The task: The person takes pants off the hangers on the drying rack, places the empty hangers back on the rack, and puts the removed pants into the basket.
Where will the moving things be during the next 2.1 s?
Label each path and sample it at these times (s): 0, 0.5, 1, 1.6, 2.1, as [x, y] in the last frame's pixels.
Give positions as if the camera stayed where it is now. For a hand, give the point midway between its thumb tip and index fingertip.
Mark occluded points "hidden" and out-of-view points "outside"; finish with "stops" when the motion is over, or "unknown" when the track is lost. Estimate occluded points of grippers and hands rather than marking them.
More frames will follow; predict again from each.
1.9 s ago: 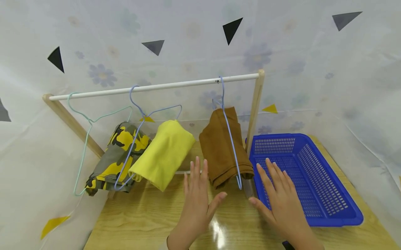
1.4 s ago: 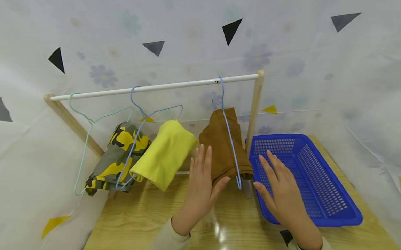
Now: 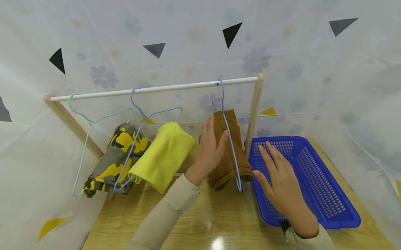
left hand: [221, 123] [219, 114] [222, 111] [220, 109] [219, 109]
right hand: [259, 161] [259, 158] [260, 145] [257, 117] [258, 87]

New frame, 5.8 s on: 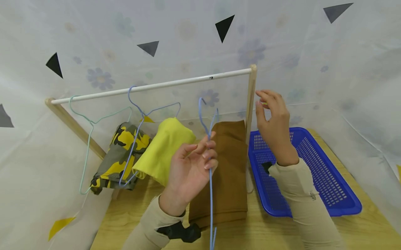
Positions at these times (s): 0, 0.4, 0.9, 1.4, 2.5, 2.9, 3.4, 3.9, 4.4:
brown folded pants: [226, 175] [224, 175] [221, 174] [219, 173] [219, 170] [217, 167] [220, 163] [228, 156] [233, 153]
light blue wire hanger: [211, 170] [209, 171] [205, 171] [201, 175] [192, 179] [192, 182] [194, 186] [193, 189] [191, 189]
left hand: [208, 138] [206, 138] [203, 134] [202, 135] [188, 138] [188, 145] [191, 145] [189, 149] [189, 152]
right hand: [259, 97] [252, 129] [244, 155] [235, 169] [240, 153] [235, 150] [242, 144] [258, 136] [263, 135]

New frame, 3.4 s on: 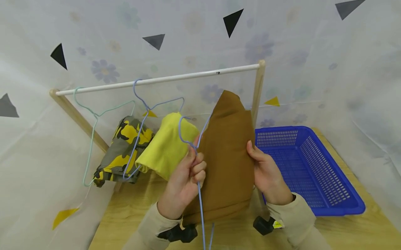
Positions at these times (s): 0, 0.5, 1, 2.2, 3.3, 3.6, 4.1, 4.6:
brown folded pants: [226, 160] [234, 152] [240, 149] [273, 143] [295, 141] [298, 140] [297, 137] [301, 137]
left hand: [196, 140] [194, 145] [193, 147] [189, 153] [193, 153] stops
right hand: [248, 140] [265, 133] [271, 131] [311, 123] [330, 125] [330, 125] [327, 120] [327, 118]

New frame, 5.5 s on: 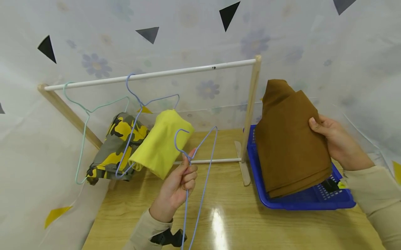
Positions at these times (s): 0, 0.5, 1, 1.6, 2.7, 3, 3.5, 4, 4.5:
brown folded pants: [292, 139] [284, 145] [282, 147] [281, 150] [282, 154] [284, 155] [289, 155] [294, 155] [297, 155]
left hand: [191, 153] [191, 153] [192, 154] [193, 155] [195, 157] [194, 158] stops
right hand: [308, 120] [297, 128] [295, 132] [294, 136] [298, 142] [301, 145] [306, 146] [314, 148] [323, 145]

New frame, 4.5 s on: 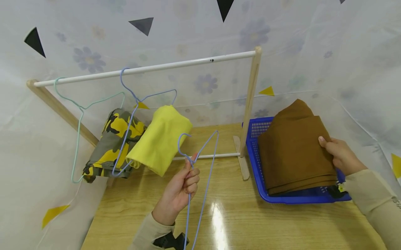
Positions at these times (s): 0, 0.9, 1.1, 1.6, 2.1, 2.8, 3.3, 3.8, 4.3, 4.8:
brown folded pants: [296, 149] [298, 141] [296, 140] [292, 136] [292, 138] [293, 139] [290, 154] [295, 148] [299, 149] [302, 152]
right hand: [323, 139] [318, 126] [314, 122] [314, 117] [312, 117] [316, 118] [318, 130] [326, 130] [330, 130] [334, 133]

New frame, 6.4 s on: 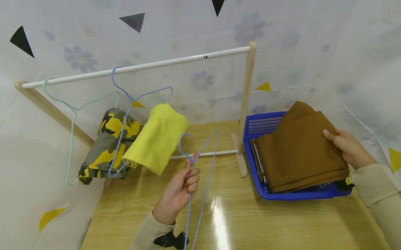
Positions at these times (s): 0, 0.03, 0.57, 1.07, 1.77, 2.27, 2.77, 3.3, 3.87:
brown folded pants: [301, 151] [301, 151] [300, 151] [297, 152] [294, 154] stops

